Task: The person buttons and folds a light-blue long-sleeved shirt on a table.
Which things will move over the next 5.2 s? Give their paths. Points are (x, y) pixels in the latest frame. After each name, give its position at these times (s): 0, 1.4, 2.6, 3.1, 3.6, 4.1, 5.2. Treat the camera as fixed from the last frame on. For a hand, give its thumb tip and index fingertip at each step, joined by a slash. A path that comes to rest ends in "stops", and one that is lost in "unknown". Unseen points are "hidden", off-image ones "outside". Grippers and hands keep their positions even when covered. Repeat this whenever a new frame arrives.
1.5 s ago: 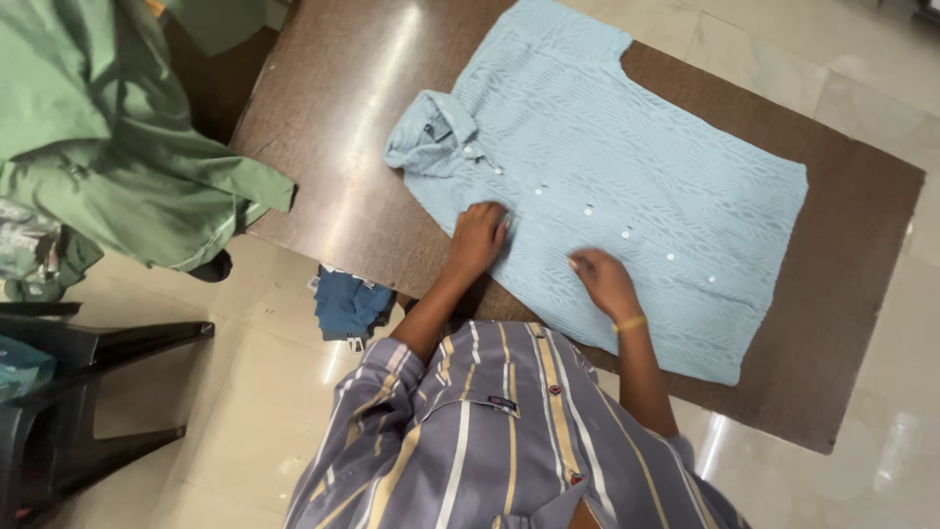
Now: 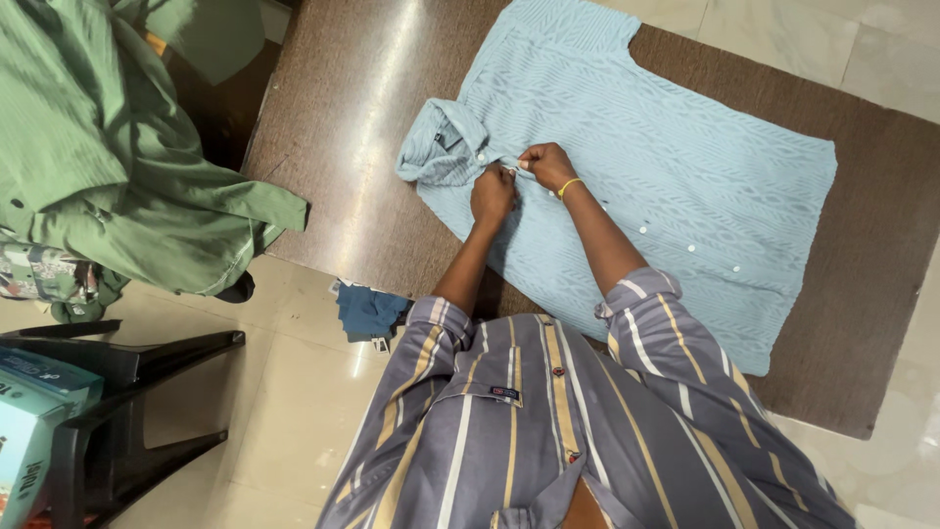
left hand: (512, 169)/(510, 183) (508, 166)/(509, 181) (549, 228)/(541, 195) (559, 213)/(560, 199) (544, 189)/(543, 186) (554, 189)/(547, 193) (551, 181)/(546, 198)
right hand: (519, 163)/(519, 164) (519, 175)/(517, 167) (591, 313)/(586, 303) (572, 193)/(568, 179) (560, 184)/(562, 183) (562, 188)/(557, 184) (560, 198)/(564, 182)

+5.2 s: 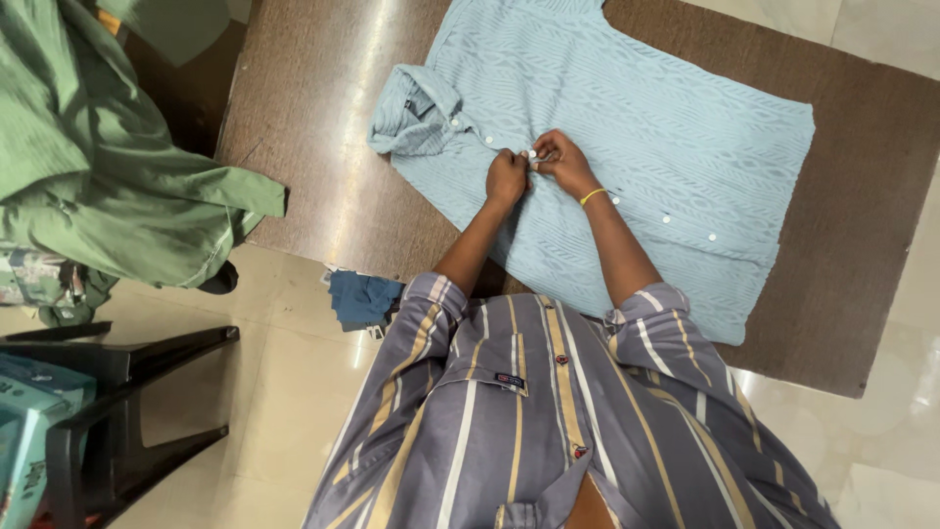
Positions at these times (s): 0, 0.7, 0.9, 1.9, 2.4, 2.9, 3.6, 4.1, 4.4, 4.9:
light-blue button-up shirt: (596, 162) (578, 168) (574, 162) stops
left hand: (525, 150)/(521, 168) (501, 149)/(492, 158) (509, 156)/(500, 156) (538, 177)/(534, 178) (537, 183)/(531, 182) (540, 179)/(536, 184) (544, 172)/(538, 193) (544, 176)/(531, 188) (535, 180)/(535, 190) (540, 181)/(529, 180)
right hand: (535, 168)/(539, 150) (642, 214)/(665, 189) (626, 199)/(628, 183) (554, 175)/(548, 168) (556, 174)/(553, 174) (545, 174)/(544, 173) (544, 187)/(548, 182) (546, 190)/(552, 184) (544, 190)/(549, 186) (548, 173)/(545, 177)

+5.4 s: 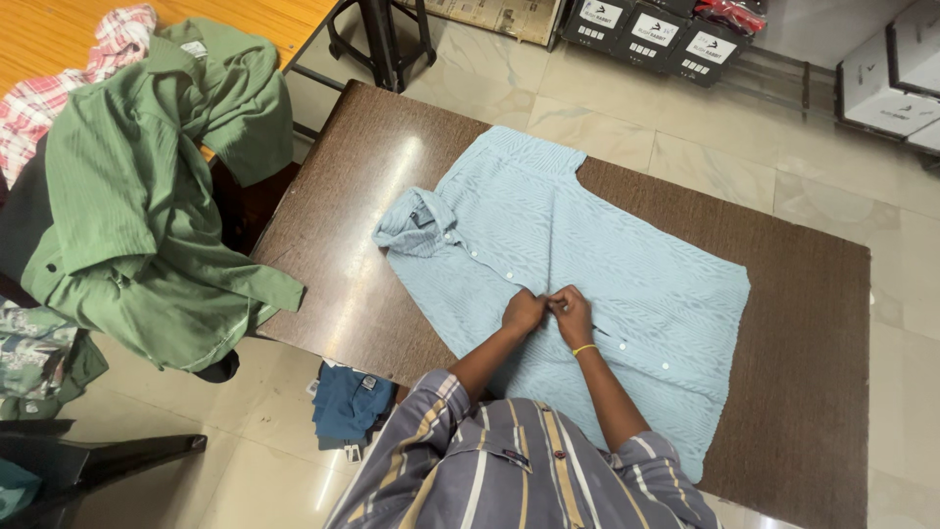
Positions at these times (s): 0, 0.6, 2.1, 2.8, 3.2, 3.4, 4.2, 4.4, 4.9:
light-blue button-up shirt: (566, 282) (562, 283) (525, 259) (526, 261) (528, 260) (529, 258) (536, 263) stops
left hand: (540, 297)/(537, 314) (535, 296)/(535, 307) (543, 291)/(535, 292) (548, 288)/(537, 289) (550, 283)/(545, 292) (550, 283)/(545, 292) stops
right hand: (549, 300)/(552, 300) (548, 300)/(554, 304) (559, 284)/(556, 285) (558, 284)/(556, 286) (560, 283)/(556, 283) (558, 282)/(557, 283) (547, 296)/(555, 290) (550, 295)/(555, 294) (556, 304)/(558, 299)

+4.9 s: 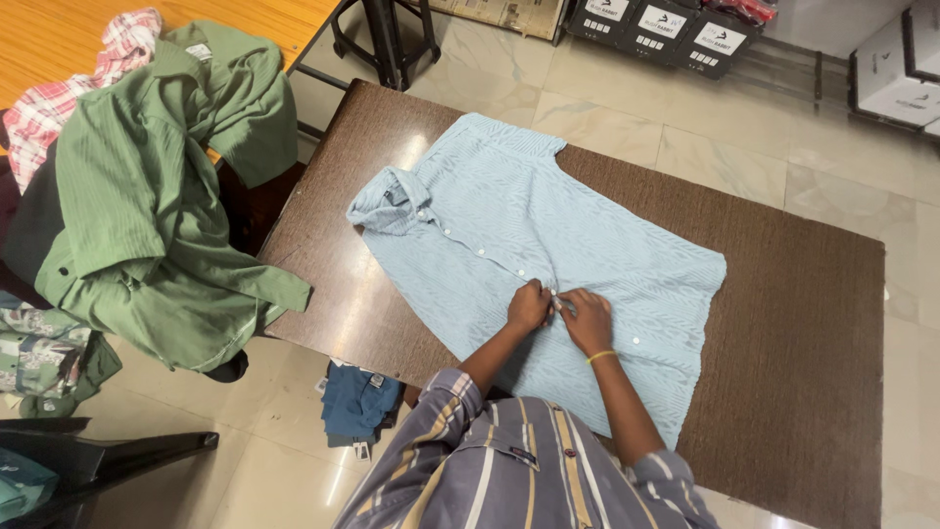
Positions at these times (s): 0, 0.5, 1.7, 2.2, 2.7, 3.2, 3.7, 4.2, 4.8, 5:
light-blue button-up shirt: (539, 266) (522, 267) (510, 264) (510, 263) (510, 261) (516, 260) stops
left hand: (547, 286)/(541, 295) (534, 287)/(520, 292) (564, 321)/(558, 327) (567, 314)/(565, 320) (571, 314)/(568, 319) (565, 312)/(564, 320) (567, 309)/(564, 326) (569, 318)/(565, 331) (580, 328)/(577, 329) (595, 342)/(592, 340)
right hand: (560, 308)/(562, 302) (635, 357)/(654, 343) (576, 321)/(573, 314) (580, 316)/(580, 313) (579, 313)/(579, 313) (578, 309)/(580, 315) (574, 310)/(578, 311) (603, 346)/(614, 331) (646, 325)/(646, 317) (640, 327)/(637, 324)

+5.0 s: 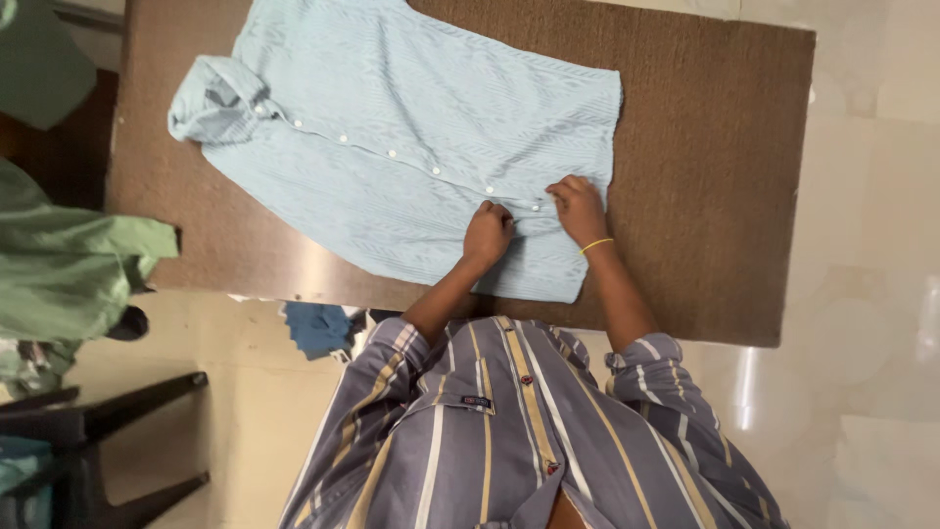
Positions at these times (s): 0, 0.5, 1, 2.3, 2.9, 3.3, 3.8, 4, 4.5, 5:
left hand: (510, 220)/(507, 218) (523, 195)/(513, 197) (532, 198)/(522, 205) (531, 191)/(528, 201) (532, 192)/(530, 199) (532, 191)/(533, 199) (533, 194)/(535, 201) (532, 196)/(535, 202) stops
right hand: (553, 195)/(550, 192) (535, 196)/(530, 186) (539, 199)/(539, 193) (540, 182)/(538, 181) (539, 184)/(536, 183) (541, 194)/(537, 187) (543, 201)/(541, 193) (542, 201)/(541, 197) (542, 202)/(549, 189) (548, 204)/(554, 204)

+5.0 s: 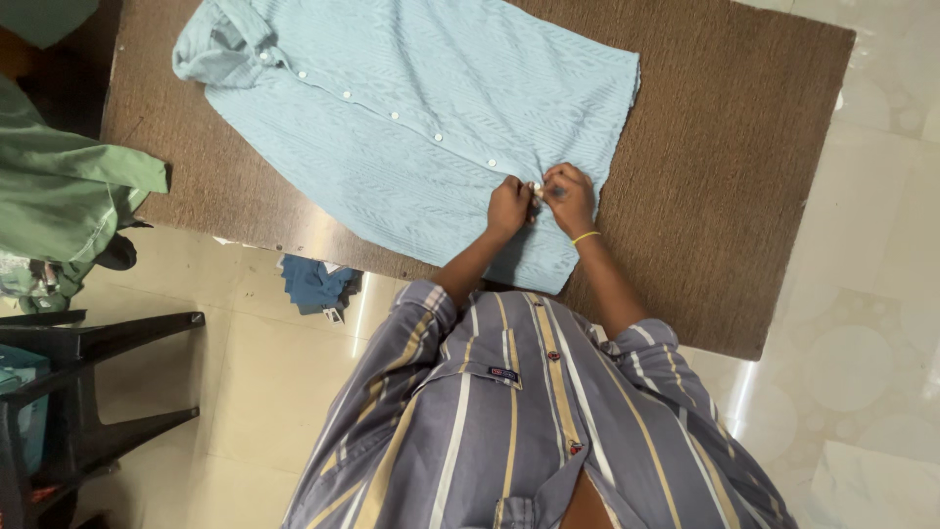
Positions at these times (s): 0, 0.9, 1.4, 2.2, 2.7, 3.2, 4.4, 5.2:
light-blue button-up shirt: (413, 112) (522, 119) (541, 76) (537, 110) (510, 137) (499, 135) (513, 165) (512, 122)
left hand: (531, 181)/(527, 194) (335, 146)/(300, 140) (367, 56)/(369, 55) (391, 161)/(392, 150) (328, 242)/(308, 225) (278, 202)/(290, 210) outside (373, 146)/(358, 127)
right hand: (540, 189)/(546, 190) (529, 257)/(532, 227) (659, 193)/(666, 179) (461, 270)/(448, 275) (523, 273)/(526, 234) (589, 246)/(589, 230) (820, 133)/(862, 108) (604, 205)/(624, 203)

